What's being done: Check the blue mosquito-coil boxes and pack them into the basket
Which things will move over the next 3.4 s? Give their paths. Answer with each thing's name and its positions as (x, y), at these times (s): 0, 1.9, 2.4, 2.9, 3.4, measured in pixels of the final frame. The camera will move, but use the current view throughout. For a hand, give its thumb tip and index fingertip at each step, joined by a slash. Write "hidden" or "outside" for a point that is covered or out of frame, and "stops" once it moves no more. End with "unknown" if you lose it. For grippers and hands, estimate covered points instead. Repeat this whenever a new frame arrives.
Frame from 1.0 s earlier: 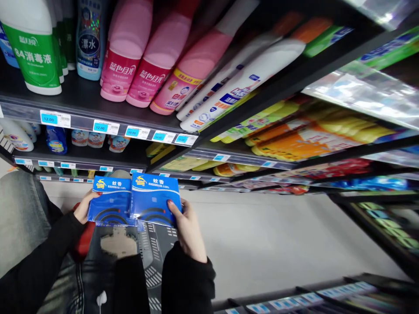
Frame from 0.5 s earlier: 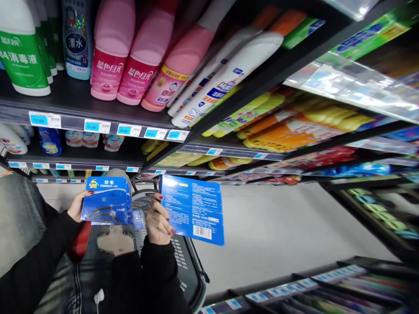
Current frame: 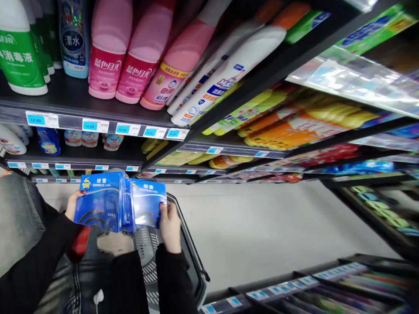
blue mosquito-coil box: hidden hidden (126, 200) (151, 200) hidden
right hand: (164, 202)/(162, 204) (70, 234)/(75, 206) (126, 204)/(127, 211) (154, 211)/(160, 211) (116, 195)/(117, 190)

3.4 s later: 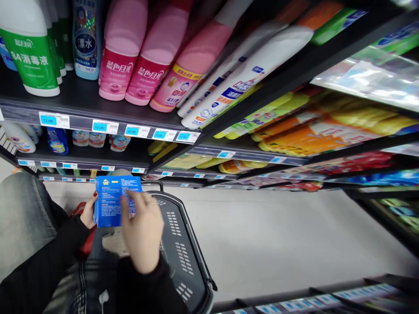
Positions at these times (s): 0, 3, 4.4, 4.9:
left hand: (100, 192)/(109, 193) (97, 192)/(106, 192) (92, 185)/(112, 190) (100, 187)/(114, 193)
right hand: (124, 197)/(124, 191) (135, 198)/(132, 202) (126, 203)/(138, 190) (135, 208)/(138, 196)

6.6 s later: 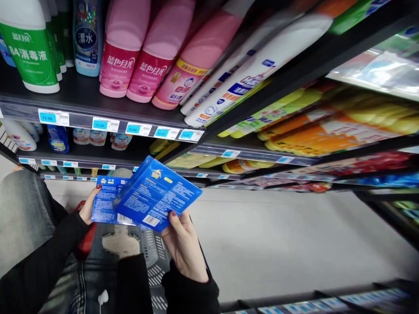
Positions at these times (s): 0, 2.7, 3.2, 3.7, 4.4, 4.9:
stack of blue mosquito-coil boxes: (109, 199) (109, 199) (114, 199) (118, 200) stops
blue mosquito-coil box: (157, 195) (143, 199) (159, 220) (177, 212) (145, 214) hidden
left hand: (102, 187)/(111, 188) (110, 188)/(108, 186) unknown
right hand: (171, 208)/(168, 196) (148, 201)/(150, 199) (166, 221)/(174, 225) (177, 217)/(181, 215) (139, 218)/(140, 218) unknown

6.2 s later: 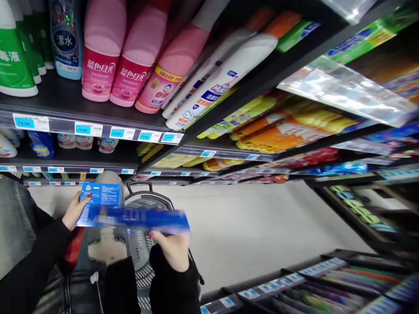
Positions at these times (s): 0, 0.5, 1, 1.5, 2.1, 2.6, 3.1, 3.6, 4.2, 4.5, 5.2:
stack of blue mosquito-coil boxes: (100, 200) (101, 203) (102, 203) (104, 202) (122, 206) (124, 225) (166, 218) (148, 218) (135, 218) stops
blue mosquito-coil box: (139, 219) (141, 208) (139, 219) (137, 217) hidden hidden (133, 218) stops
left hand: (93, 194)/(90, 192) (93, 193)/(90, 192) (96, 194)/(93, 191) (99, 193)/(94, 191) (106, 211)/(102, 201) (101, 219)/(105, 204) (86, 197)/(84, 192) (84, 209)/(79, 203) (81, 213)/(76, 207) stops
right hand: (155, 225)/(158, 220) (156, 211)/(153, 211) (144, 218)/(147, 216) (140, 212)/(140, 210) (135, 218)/(134, 203) (140, 211)/(136, 207) (171, 216)/(174, 215) unknown

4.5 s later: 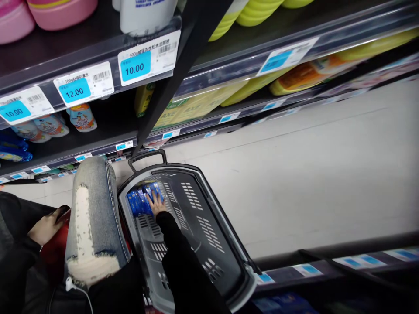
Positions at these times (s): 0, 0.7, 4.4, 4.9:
right hand: (153, 207)/(148, 194) (147, 201)/(140, 195) unknown

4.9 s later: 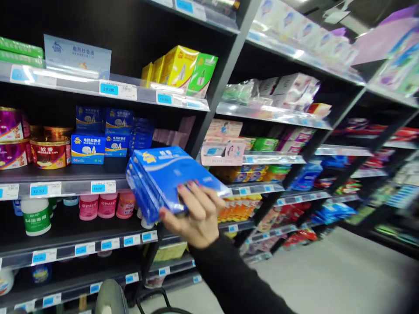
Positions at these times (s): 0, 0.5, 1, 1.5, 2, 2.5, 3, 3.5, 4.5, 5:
stack of blue mosquito-coil boxes: (172, 181) outside outside outside outside outside outside outside outside outside
right hand: (156, 211)/(150, 193) outside outside outside outside outside outside outside outside outside

